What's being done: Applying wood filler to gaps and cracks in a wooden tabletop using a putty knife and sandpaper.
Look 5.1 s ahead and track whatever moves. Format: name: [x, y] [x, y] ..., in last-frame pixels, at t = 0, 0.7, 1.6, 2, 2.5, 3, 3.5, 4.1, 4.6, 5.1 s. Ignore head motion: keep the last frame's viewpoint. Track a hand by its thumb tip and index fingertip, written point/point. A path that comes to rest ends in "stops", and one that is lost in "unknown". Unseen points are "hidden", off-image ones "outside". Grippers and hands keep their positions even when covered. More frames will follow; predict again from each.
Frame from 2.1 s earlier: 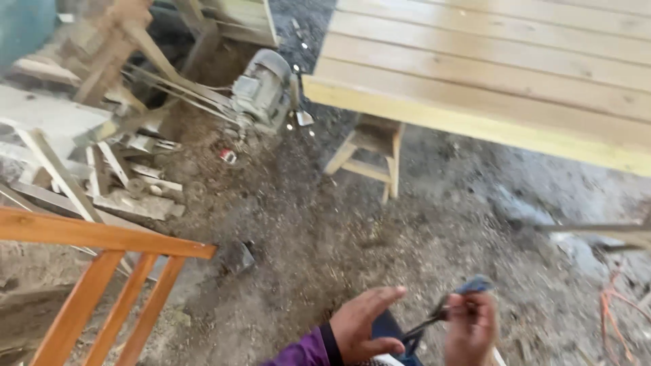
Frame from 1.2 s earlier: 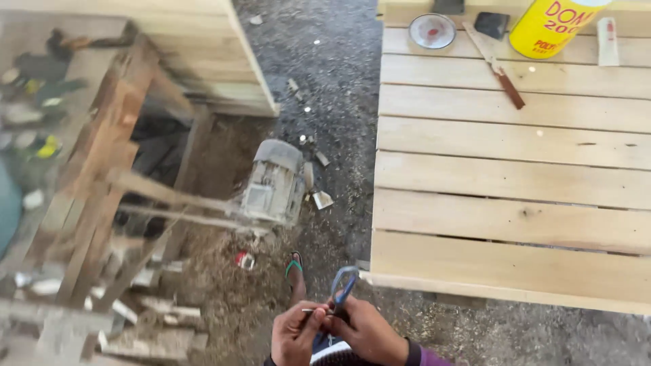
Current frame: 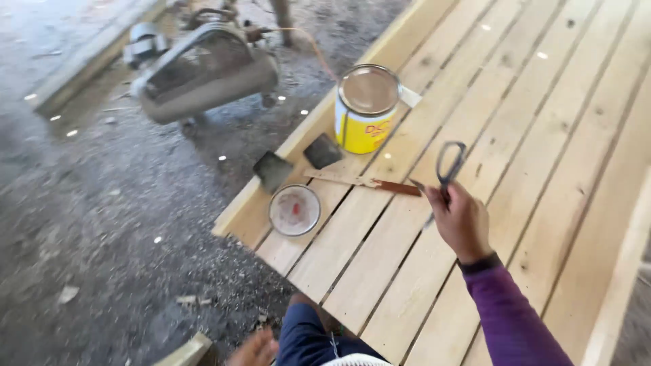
blue-handled scissors: [444, 188] [426, 126] [416, 121] [417, 126] [412, 131] [418, 126] [421, 137] [423, 140] [421, 132] [419, 178]
yellow can of wood filler: [365, 115] [365, 115] [365, 115] [365, 115] [365, 115] [365, 115] [374, 162] [369, 167] [369, 173] [386, 174]
round metal can lid: [369, 89] [369, 89] [369, 89] [369, 89] [369, 89] [369, 89] [371, 105] [373, 121] [372, 129] [381, 131]
right hand: [427, 188]/[438, 199] [402, 122]/[417, 134] [405, 118]/[413, 130] [401, 121]/[410, 136] [404, 126]/[407, 142] [410, 121]/[413, 134] [410, 135]/[417, 150] [414, 136]/[419, 148] [414, 128]/[418, 140] [413, 170]/[415, 187]

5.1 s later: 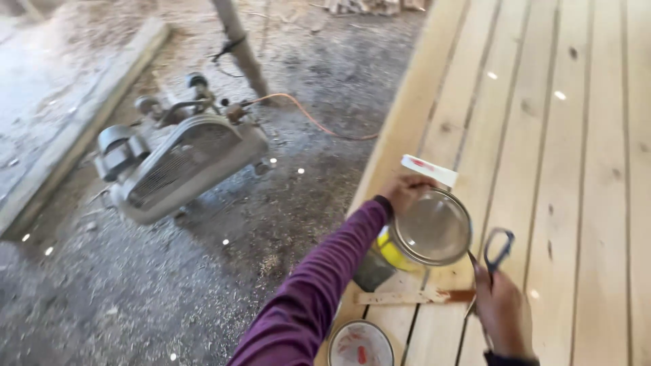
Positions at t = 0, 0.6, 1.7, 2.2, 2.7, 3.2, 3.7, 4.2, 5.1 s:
blue-handled scissors: [488, 272] [510, 272] [478, 289] [476, 279] [470, 259] [466, 242] [500, 268] [488, 253] [476, 240]
yellow can of wood filler: [419, 236] [444, 235] [417, 231] [415, 230] [411, 232] [409, 233] [426, 233] [428, 228] [409, 242]
round metal can lid: [431, 227] [456, 226] [425, 222] [421, 223] [417, 226] [414, 226] [435, 230] [431, 222] [413, 238]
left hand: [428, 188]/[434, 185] [431, 189]/[435, 184] [387, 209]/[385, 192] [402, 199]/[410, 186] [383, 213]/[383, 197] [379, 214]/[380, 197] [400, 215]/[400, 199] [396, 208]/[397, 192] [384, 215]/[389, 201]
right hand: [480, 266]/[483, 281] [495, 266]/[489, 279] [469, 274]/[464, 287] [466, 269]/[470, 286] [463, 258]/[470, 268] [465, 262]/[469, 267] [491, 267]/[494, 280] [484, 253]/[484, 265] [472, 244]/[482, 261]

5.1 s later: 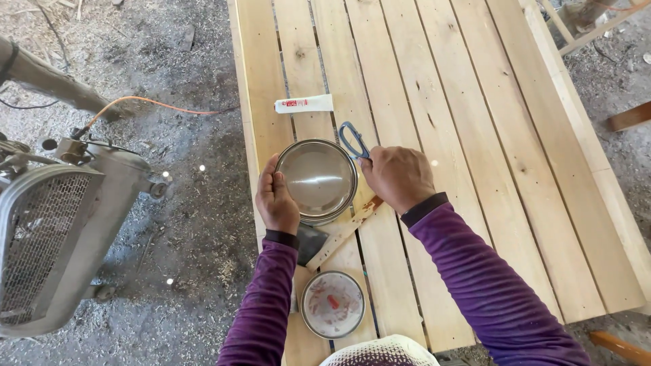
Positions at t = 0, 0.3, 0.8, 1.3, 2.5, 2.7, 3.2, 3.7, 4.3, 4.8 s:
blue-handled scissors: [362, 153] [362, 151] [367, 169] [368, 186] [336, 222] [365, 207] [362, 217] [355, 219] [365, 209] [368, 217]
round metal can lid: [315, 180] [315, 178] [314, 178] [309, 182] [305, 173] [309, 168] [307, 174] [312, 173] [317, 180] [318, 192]
left hand: [277, 175]/[274, 158] [277, 173]/[275, 156] [275, 174]/[275, 158] [271, 175]/[272, 159] [266, 166]/[268, 151] [267, 169]/[267, 153] [269, 169]/[269, 152] [287, 162]/[280, 145] [347, 149]/[341, 138] [351, 147]/[340, 152]
right hand: [360, 159]/[376, 169] [362, 161]/[379, 172] [363, 178]/[377, 189] [360, 186]/[372, 197] [334, 214]/[338, 215] [349, 202]/[348, 211] [350, 207]/[353, 220] [344, 207]/[346, 226] [354, 196]/[359, 209] [362, 199]/[365, 216]

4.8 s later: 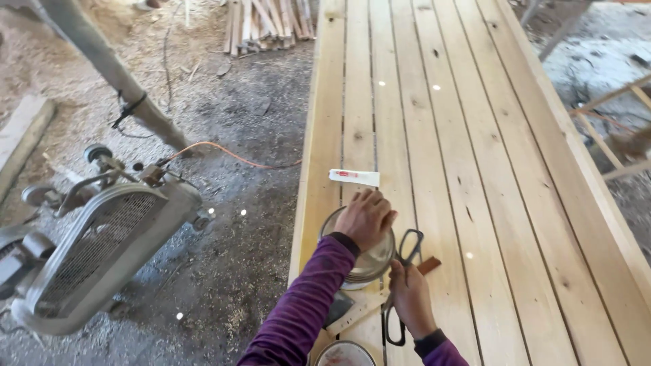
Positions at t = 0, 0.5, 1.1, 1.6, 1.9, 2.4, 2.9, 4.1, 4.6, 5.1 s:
blue-handled scissors: [399, 280] [407, 275] [472, 349] outside outside stops
round metal can lid: [357, 245] [367, 242] [326, 343] outside outside outside outside [262, 339] outside outside
dark flat metal putty scraper: [301, 333] [301, 333] [301, 333] [301, 333] [301, 333] [301, 333] [301, 333] outside outside outside
left hand: [394, 211]/[383, 214] [386, 217]/[373, 216] outside/[279, 356] [245, 356]/[281, 363] outside outside outside/[150, 360] [226, 308]/[260, 308] unknown
right hand: [395, 262]/[395, 280] [405, 260]/[399, 276] [465, 335]/[468, 345] outside outside outside/[303, 363] [327, 304]/[335, 276] outside outside outside

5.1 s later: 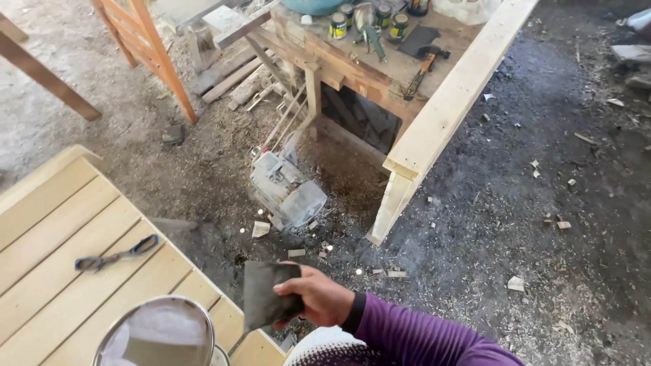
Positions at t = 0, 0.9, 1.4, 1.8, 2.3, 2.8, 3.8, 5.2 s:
round metal can lid: [156, 337] outside outside outside outside outside outside outside
dark flat metal putty scraper: [272, 294] outside [186, 361] [178, 354] [173, 351] [170, 352] outside outside
left hand: outside/[150, 330] outside outside outside outside outside outside outside
right hand: [278, 287]/[265, 274] [183, 358]/[165, 356] [177, 340]/[161, 344] [166, 341]/[154, 332] [159, 349]/[144, 330] [158, 359]/[136, 341] outside outside

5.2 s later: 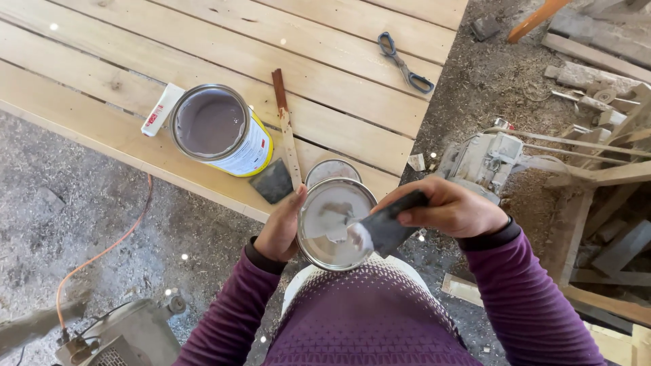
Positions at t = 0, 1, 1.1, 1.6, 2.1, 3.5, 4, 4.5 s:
round metal can lid: [337, 224] [293, 203] [296, 199] [307, 126] [335, 123] stops
dark flat metal putty scraper: [389, 224] [402, 191] [405, 190] [418, 187] [431, 179] [398, 187] [412, 191] [423, 200]
left hand: [300, 185]/[337, 187] [261, 198]/[278, 191] [264, 195]/[281, 187] [304, 145]/[303, 128] [282, 183]/[267, 178] [280, 192]/[236, 184] [281, 171]/[233, 177] [254, 159]/[219, 161]
right hand: [402, 222]/[377, 213] [415, 181]/[399, 168] [416, 179]/[399, 167] [436, 177]/[416, 162] [451, 168]/[436, 152] [406, 201]/[399, 186] [420, 200]/[416, 184] [432, 208]/[429, 191]

